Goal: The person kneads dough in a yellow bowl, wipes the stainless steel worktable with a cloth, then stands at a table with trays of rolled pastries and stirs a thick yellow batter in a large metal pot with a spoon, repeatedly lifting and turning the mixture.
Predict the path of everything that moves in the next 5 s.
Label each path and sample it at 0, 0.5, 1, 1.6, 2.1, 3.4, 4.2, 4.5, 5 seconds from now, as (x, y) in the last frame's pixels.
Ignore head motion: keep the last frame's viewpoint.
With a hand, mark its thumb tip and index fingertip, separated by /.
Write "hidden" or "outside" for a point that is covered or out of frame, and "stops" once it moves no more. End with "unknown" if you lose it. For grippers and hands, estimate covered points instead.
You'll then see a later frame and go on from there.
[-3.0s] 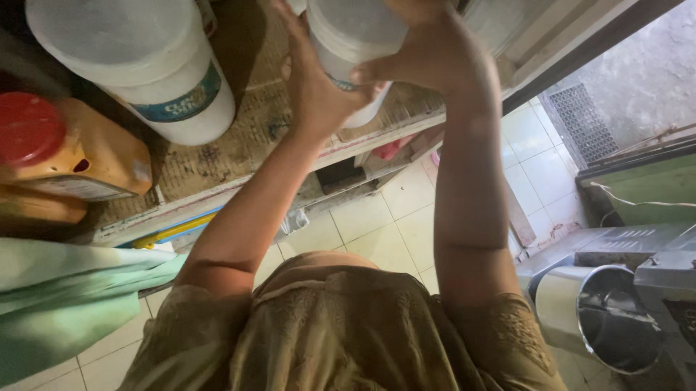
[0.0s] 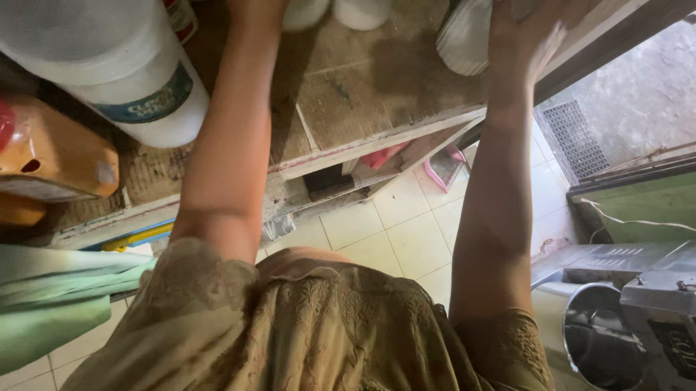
white lidded tub with teal label: (114, 65) (114, 65) (147, 93) (174, 102) (231, 106) (319, 47) stops
orange jar with red lid: (49, 154) (49, 154) (49, 154) (49, 154) (49, 154) (63, 139) (30, 145) (30, 145) (12, 138)
right hand: outside (417, 31)/outside (147, 72)/(166, 26) (209, 110)/(193, 16) (229, 94)/(277, 56) (113, 174)/(102, 68) unknown

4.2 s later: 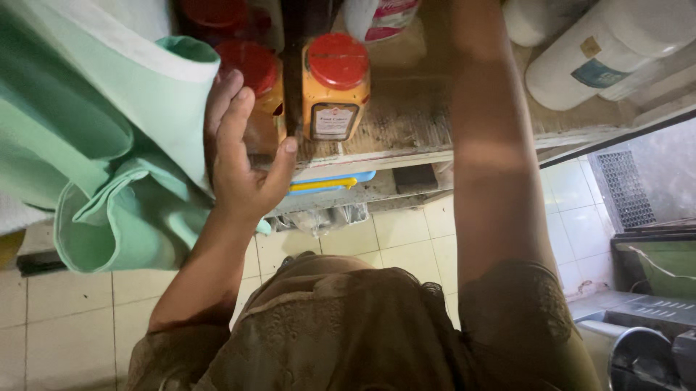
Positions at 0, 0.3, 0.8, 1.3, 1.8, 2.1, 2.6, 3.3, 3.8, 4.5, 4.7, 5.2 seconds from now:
orange jar with red lid: (336, 87) (336, 87) (323, 79) (309, 84) hidden hidden hidden hidden hidden hidden hidden hidden
left hand: (286, 137)/(246, 94) (293, 138)/(250, 89) (296, 122)/(254, 65) (307, 155)/(289, 110) (463, 343)/(488, 321) outside outside outside outside outside outside outside

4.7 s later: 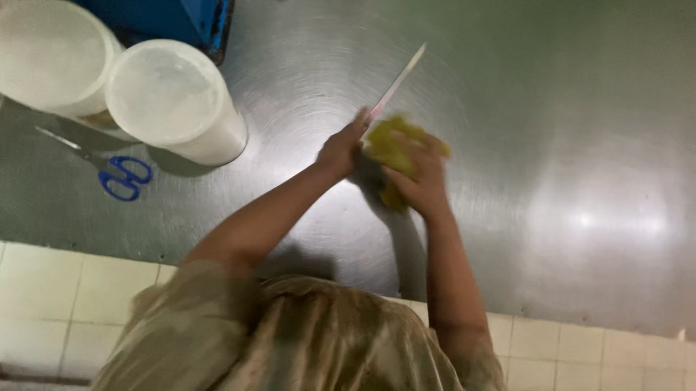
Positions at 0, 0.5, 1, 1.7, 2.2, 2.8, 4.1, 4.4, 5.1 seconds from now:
yellow-green cloth: (400, 150) (438, 74) (347, 121) (338, 137) (338, 137) (338, 137) hidden hidden hidden
long knife with dark handle: (389, 92) (314, 155) (265, 49) hidden hidden hidden hidden hidden hidden
left hand: (361, 138)/(368, 106) (285, 197)/(290, 177) (286, 99)/(266, 65) (154, 187)/(136, 155) (27, 199)/outside (321, 325)/(346, 276) outside outside outside
right hand: (389, 174)/(400, 139) (431, 81)/(424, 55) (335, 150)/(345, 113) (182, 183)/(169, 135) (129, 220)/(114, 169) (325, 337)/(374, 298) outside outside outside

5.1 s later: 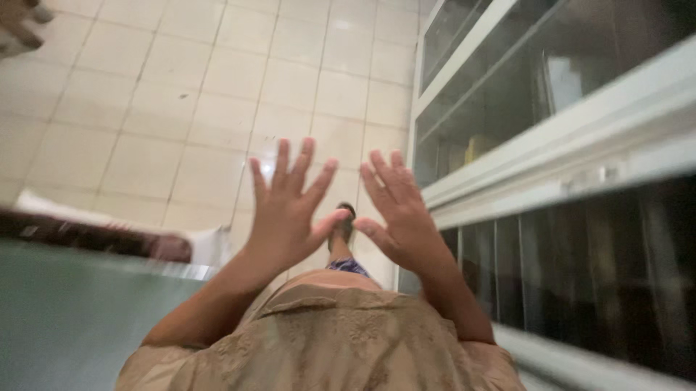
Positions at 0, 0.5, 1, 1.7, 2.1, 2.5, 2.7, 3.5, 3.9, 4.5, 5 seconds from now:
left hand: (345, 217)/(332, 162) outside outside outside outside outside outside outside outside outside outside
right hand: (355, 224)/(365, 170) outside outside outside outside outside outside outside outside outside outside

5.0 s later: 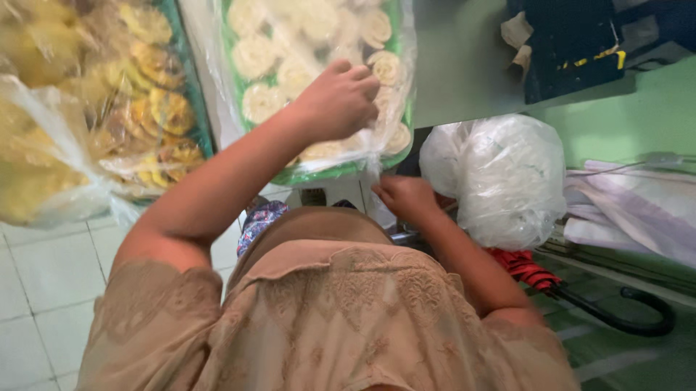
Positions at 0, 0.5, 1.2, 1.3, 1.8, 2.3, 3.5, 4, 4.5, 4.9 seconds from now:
plastic-wrapped green tray of raw pastry rolls: (318, 76) (303, 35) stops
left hand: (366, 123)/(364, 120) (348, 119)/(352, 82) (340, 93)/(340, 57) (339, 102)/(339, 68) (337, 130)/(340, 108) (339, 116)/(337, 107) outside outside outside outside
right hand: (375, 186)/(388, 190) (347, 73)/(343, 38) (359, 69)/(361, 39) (361, 72)/(360, 42) (362, 81)/(354, 67) (353, 114)/(348, 99) outside outside outside outside

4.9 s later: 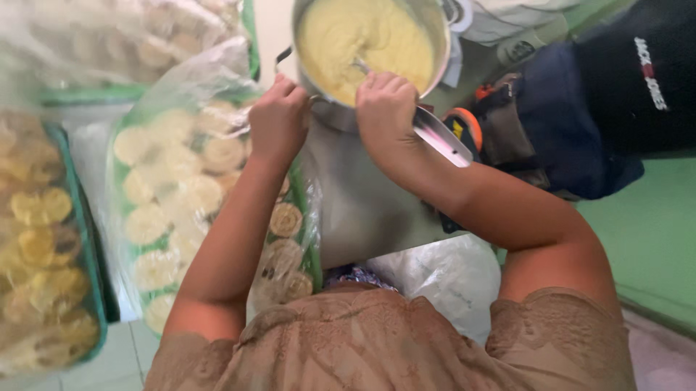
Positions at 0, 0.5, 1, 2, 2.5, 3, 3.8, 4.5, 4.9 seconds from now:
long metal spoon: (405, 106) (442, 79) (444, 76) (510, 79) (424, 25) (387, 23) (511, 72) (498, 83) (495, 75)
left hand: (306, 101)/(301, 102) (297, 97)/(290, 100) (300, 98)/(297, 101) (313, 95)/(305, 98) (314, 94)/(305, 97) (317, 96)/(307, 95) (314, 107)/(307, 109) (320, 108)/(308, 110) (317, 112)/(306, 114)
right hand: (374, 85)/(382, 83) (411, 74)/(413, 69) (394, 81)/(392, 79) (475, 67)/(458, 59) (395, 29)/(397, 23) (412, 14)/(414, 11) (484, 65)/(481, 62) (455, 60)/(444, 40) (467, 59)/(460, 34)

